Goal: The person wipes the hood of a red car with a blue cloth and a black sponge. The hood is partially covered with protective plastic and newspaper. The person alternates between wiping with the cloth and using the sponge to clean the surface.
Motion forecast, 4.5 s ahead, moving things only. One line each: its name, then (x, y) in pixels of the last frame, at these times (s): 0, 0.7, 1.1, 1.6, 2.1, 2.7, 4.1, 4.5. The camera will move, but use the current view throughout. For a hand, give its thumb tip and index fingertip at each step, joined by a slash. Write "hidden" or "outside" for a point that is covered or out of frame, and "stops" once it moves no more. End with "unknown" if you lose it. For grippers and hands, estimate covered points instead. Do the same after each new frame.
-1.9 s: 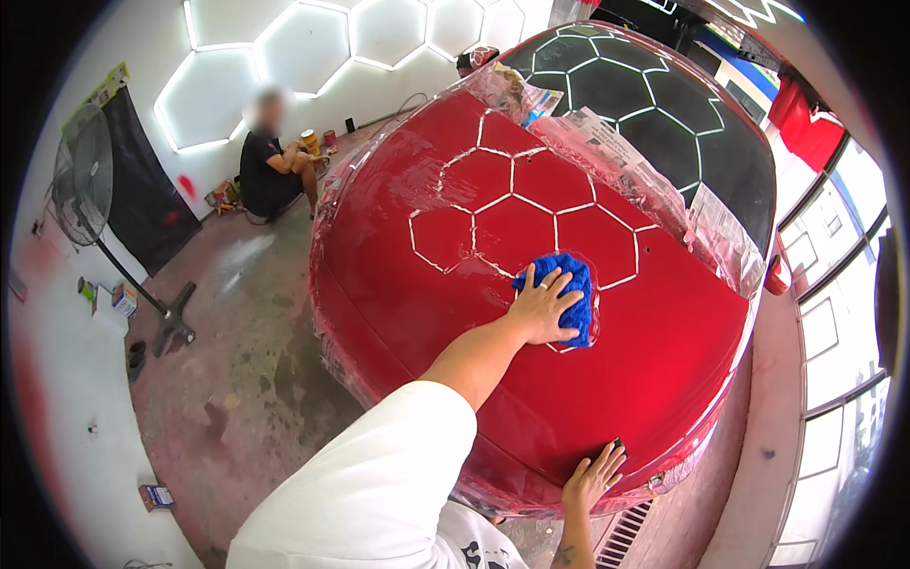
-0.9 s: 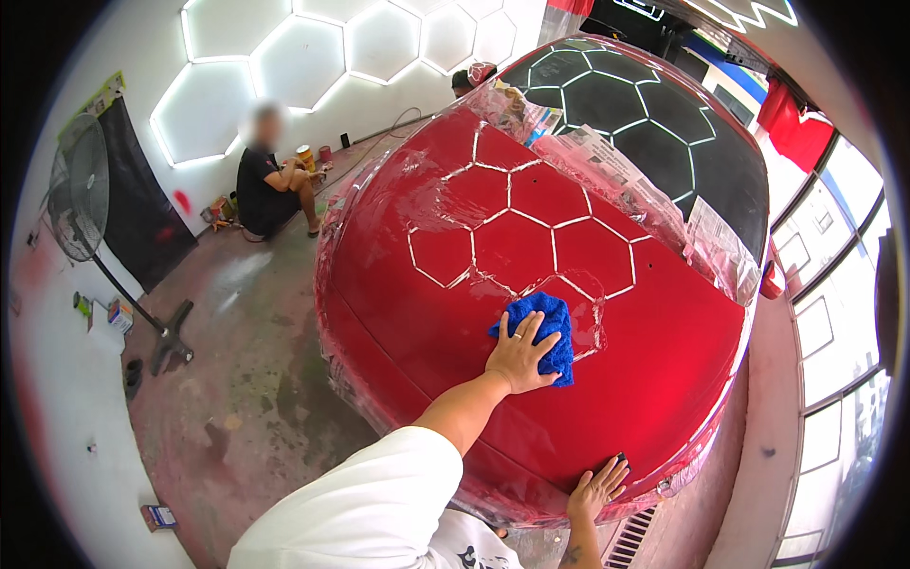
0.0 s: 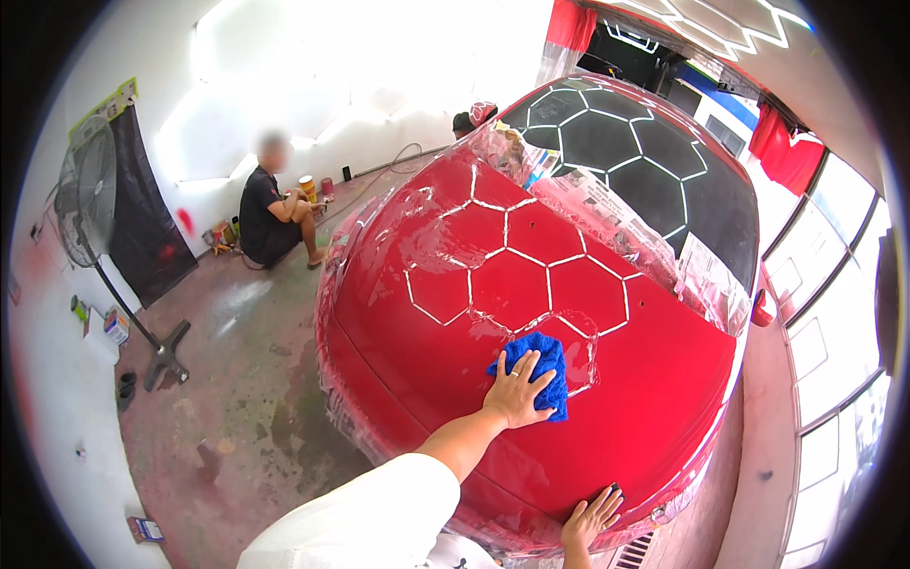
blue microfiber cloth: hidden (547, 376) (537, 368) (480, 309) (467, 312) (472, 308) (465, 309) (473, 307)
black sponge pad: (613, 491) (617, 495) (626, 488) (627, 474) (713, 355) (688, 409) (714, 364) (628, 473)
right hand: (585, 501)/(613, 489) (586, 503)/(614, 490) (604, 505)/(625, 489) (600, 483)/(625, 467) (701, 360)/(711, 351) (669, 416)/(683, 403) (705, 368)/(714, 360) (598, 485)/(624, 470)

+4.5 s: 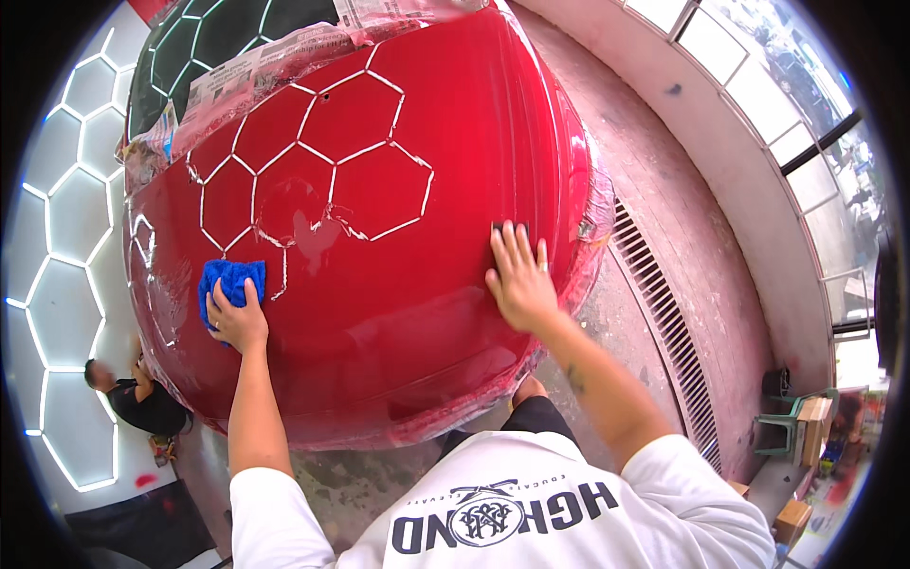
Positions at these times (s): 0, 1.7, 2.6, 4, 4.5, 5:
black sponge pad: (508, 232) (500, 295) (462, 34) (477, 20) (495, 275) (483, 173)
left hand: (248, 282)/(217, 280) (253, 274)/(221, 273) (247, 300)/(218, 292) (245, 298)/(216, 290) (252, 272)/(220, 272) (253, 278)/(222, 275)
right hand: (491, 273)/(500, 233) (477, 333)/(488, 295) (449, 45)/(452, 32) (463, 32)/(468, 18) (473, 317)/(484, 277) (466, 205)/(474, 172)

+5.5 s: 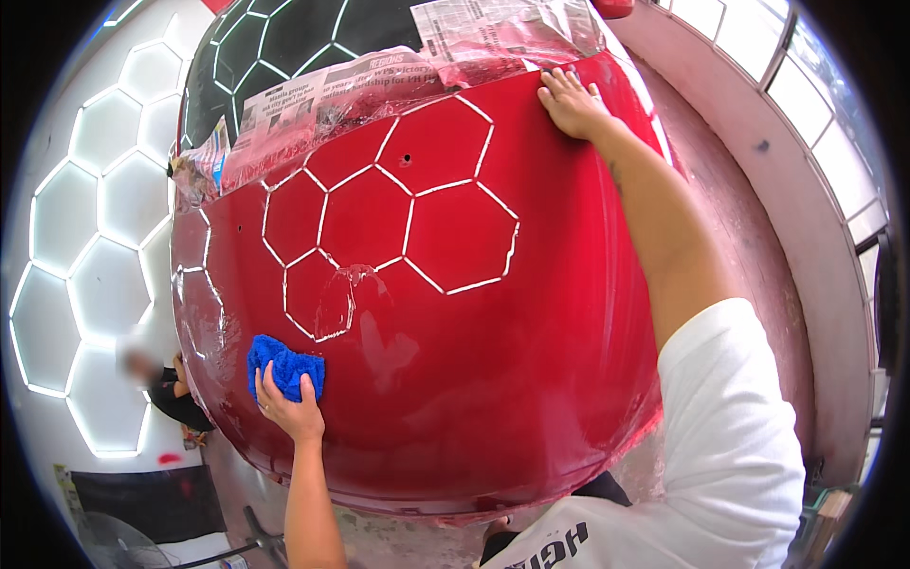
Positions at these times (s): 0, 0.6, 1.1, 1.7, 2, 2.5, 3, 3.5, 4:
blue microfiber cloth: (286, 368) (294, 352) (291, 361) (289, 358) (290, 355) (291, 362) (288, 366) (294, 351) (293, 361)
black sponge pad: (557, 77) (570, 440) (589, 165) (586, 149) (559, 415) (564, 242) (541, 94) (559, 449) (576, 173)
left hand: (304, 376)/(268, 363) (315, 346)/(277, 337) (310, 368)/(273, 356) (306, 362)/(271, 352) (311, 349)/(272, 340) (311, 361)/(273, 352) (304, 373)/(269, 361) (319, 345)/(278, 335) (312, 364)/(275, 353)
right hand: (540, 92)/(546, 72) (540, 469)/(558, 438) (572, 191)/(580, 162) (563, 173)/(572, 143) (530, 449)/(548, 415) (541, 278)/(553, 236) (524, 113)/(531, 91) (525, 476)/(544, 446) (555, 198)/(566, 167)

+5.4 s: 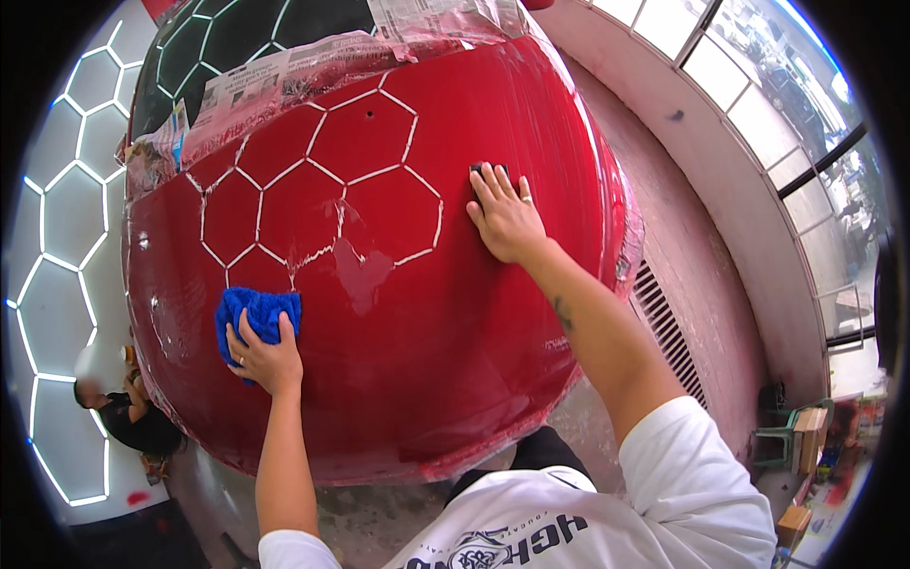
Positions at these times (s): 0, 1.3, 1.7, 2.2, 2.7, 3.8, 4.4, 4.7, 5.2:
black sponge pad: (488, 174) (499, 246) (456, 55) (496, 297) (485, 240) (511, 372) (465, 57) (482, 116) (546, 362)
right hand: (471, 205)/(477, 173) (484, 285)/(490, 244) (440, 66)/(446, 51) (477, 341)/(484, 299) (468, 280)/(475, 239) (493, 406)/(500, 371) (450, 70)/(455, 55) (468, 140)/(471, 116) (550, 396)/(548, 363)

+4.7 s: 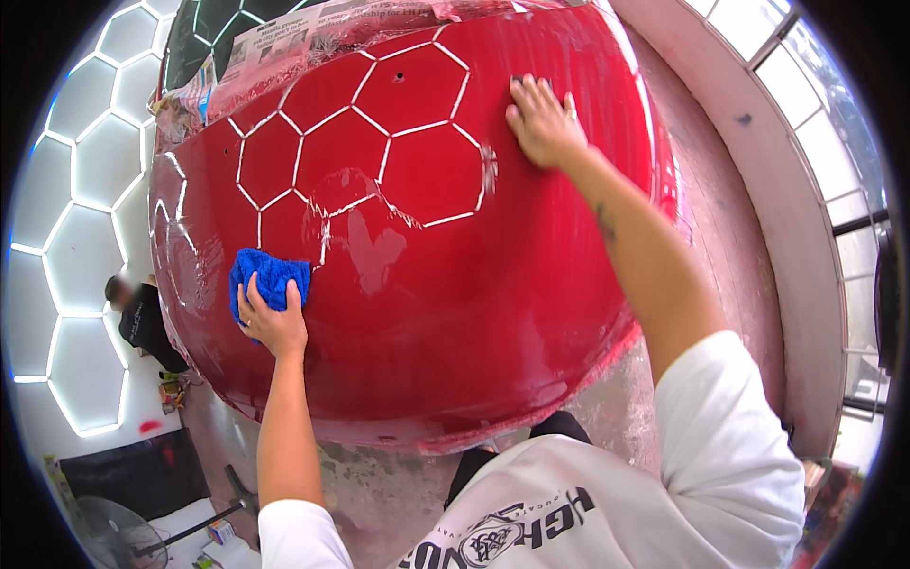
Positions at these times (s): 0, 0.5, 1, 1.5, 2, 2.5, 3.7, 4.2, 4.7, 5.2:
blue microfiber cloth: (269, 283) (276, 275) (425, 110) (598, 41) (398, 210) (621, 178) (356, 312) (256, 338) (269, 363) (264, 373)
black sponge pad: (529, 85) (559, 362) (653, 394) (697, 408) (698, 330) (695, 371) (569, 391) (500, 363) (488, 125) (472, 25)
left hand: (290, 284)/(251, 275) (304, 273)/(262, 261) (480, 137)/(445, 91) (630, 69)/(618, 47) (425, 218)/(407, 206) (653, 219)/(646, 197) (382, 330)/(361, 319) (278, 347)/(230, 347) (294, 374)/(249, 375) (286, 385)/(248, 383)
right hand: (510, 110)/(517, 83) (557, 398)/(561, 364) (671, 430)/(669, 430) (697, 404)/(691, 405) (704, 329)/(700, 335) (691, 383)/(693, 375) (574, 395)/(582, 369) (477, 396)/(485, 366) (468, 157)/(480, 124) (459, 41)/(467, 22)

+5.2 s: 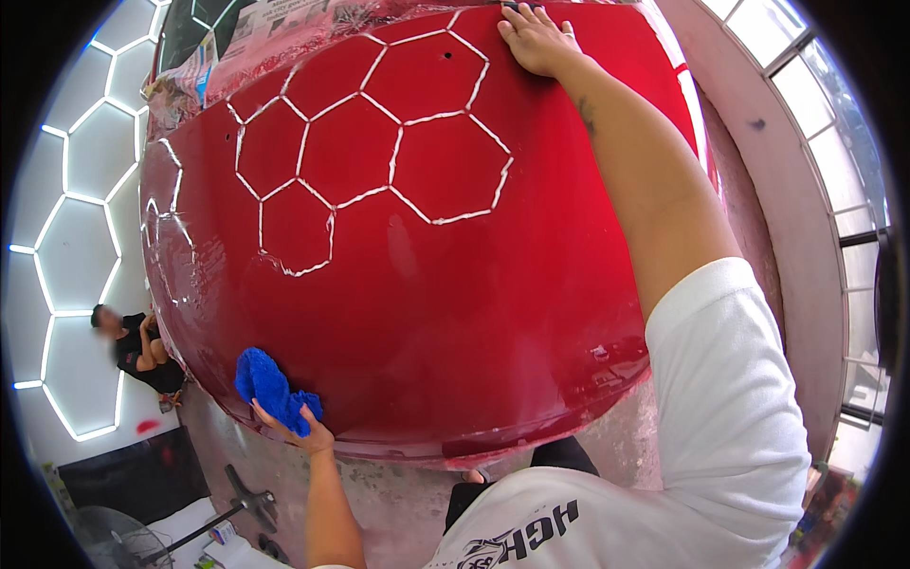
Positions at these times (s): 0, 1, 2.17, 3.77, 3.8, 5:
blue microfiber cloth: (274, 391) (278, 375) (275, 369) (280, 379) (280, 381) (279, 365)
black sponge pad: (516, 10) (545, 188) (530, 357) (515, 238) (513, 202) (532, 346)
left hand: (301, 405)/(256, 403) (305, 385)/(256, 389) (304, 376)/(254, 382) (308, 388)/(259, 391) (308, 390)/(259, 393) (307, 373)/(258, 379)
right hand: (502, 26)/(508, 5) (522, 228)/(532, 185) (507, 393)/(517, 358) (496, 291)/(505, 245) (495, 246)/(503, 201) (507, 385)/(519, 348)

